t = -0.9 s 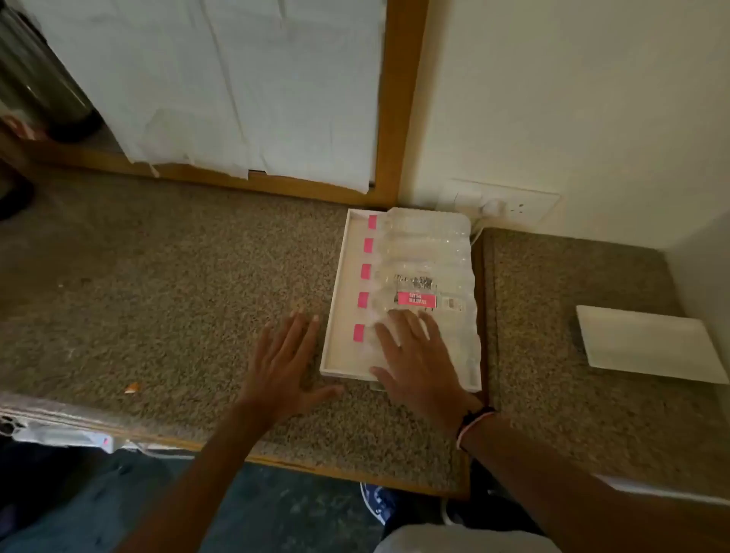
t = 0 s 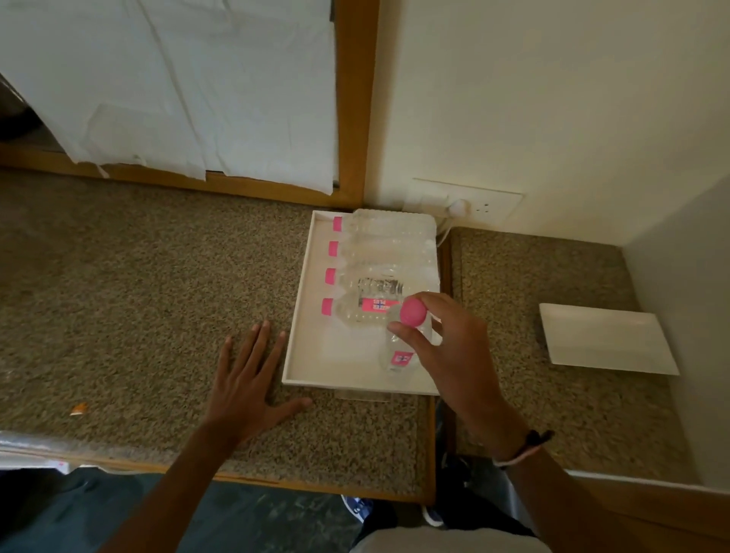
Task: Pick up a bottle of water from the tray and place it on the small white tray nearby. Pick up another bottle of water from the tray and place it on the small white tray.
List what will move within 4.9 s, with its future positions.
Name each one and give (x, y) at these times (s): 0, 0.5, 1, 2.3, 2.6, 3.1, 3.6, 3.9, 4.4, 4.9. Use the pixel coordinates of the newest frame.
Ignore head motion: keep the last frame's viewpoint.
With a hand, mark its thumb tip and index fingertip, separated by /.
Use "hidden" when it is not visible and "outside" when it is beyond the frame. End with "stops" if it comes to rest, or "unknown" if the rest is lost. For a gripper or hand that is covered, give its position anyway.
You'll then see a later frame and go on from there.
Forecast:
clear water bottle with pink cap: (403, 339) (517, 304) (636, 307) (618, 318) stops
clear water bottle with pink cap: (379, 309) (379, 309) (379, 309) (379, 309) (379, 309) (383, 308) (358, 285) (381, 298) (446, 275) (655, 237)
left hand: (309, 402)/(280, 338) (429, 364)/(385, 284) (563, 364)/(509, 301) (567, 359)/(518, 286) (469, 344)/(425, 265) (322, 376)/(279, 304) (307, 404)/(275, 335) (308, 405)/(277, 335) (373, 373)/(329, 292) (534, 357)/(492, 280)
right hand: (390, 324)/(404, 304) (531, 282)/(537, 258) (647, 290)/(654, 269) (623, 280)/(661, 238) (507, 284)/(539, 237) (334, 330)/(326, 301) (351, 292)/(352, 261) (376, 290)/(380, 258) (462, 267)/(468, 234) outside

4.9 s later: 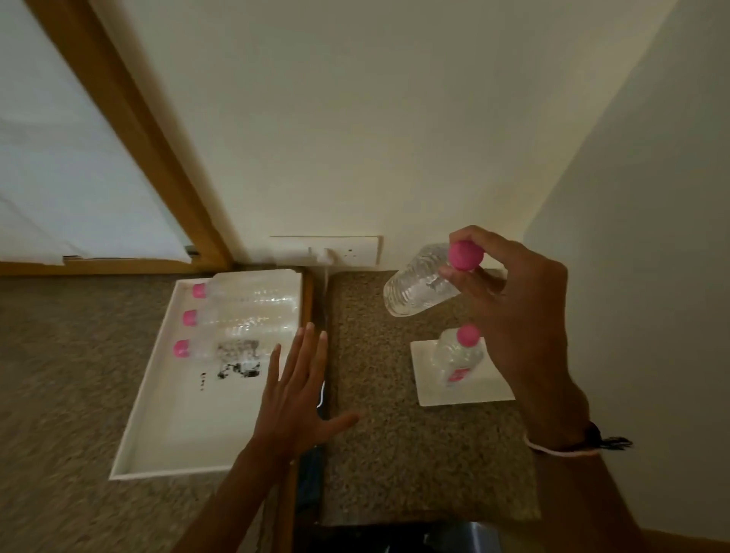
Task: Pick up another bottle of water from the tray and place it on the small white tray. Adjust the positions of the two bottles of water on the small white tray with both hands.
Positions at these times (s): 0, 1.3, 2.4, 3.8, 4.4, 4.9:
clear water bottle with pink cap: (457, 356) (457, 356) (433, 362) (387, 354) stops
clear water bottle with pink cap: (427, 280) (526, 348) (504, 357) (463, 358) stops
small white rectangular tray: (474, 371) (474, 371) (462, 373) (423, 371) stops
left hand: (363, 412)/(323, 335) (411, 409)/(385, 354) (403, 383)/(402, 357) (396, 389)/(375, 349) (390, 387)/(372, 350) (390, 392)/(379, 351)
right hand: (442, 267)/(454, 235) (532, 349)/(545, 311) (500, 386)/(523, 362) (450, 386)/(459, 347) (449, 384)/(460, 347) (452, 392)/(462, 342)

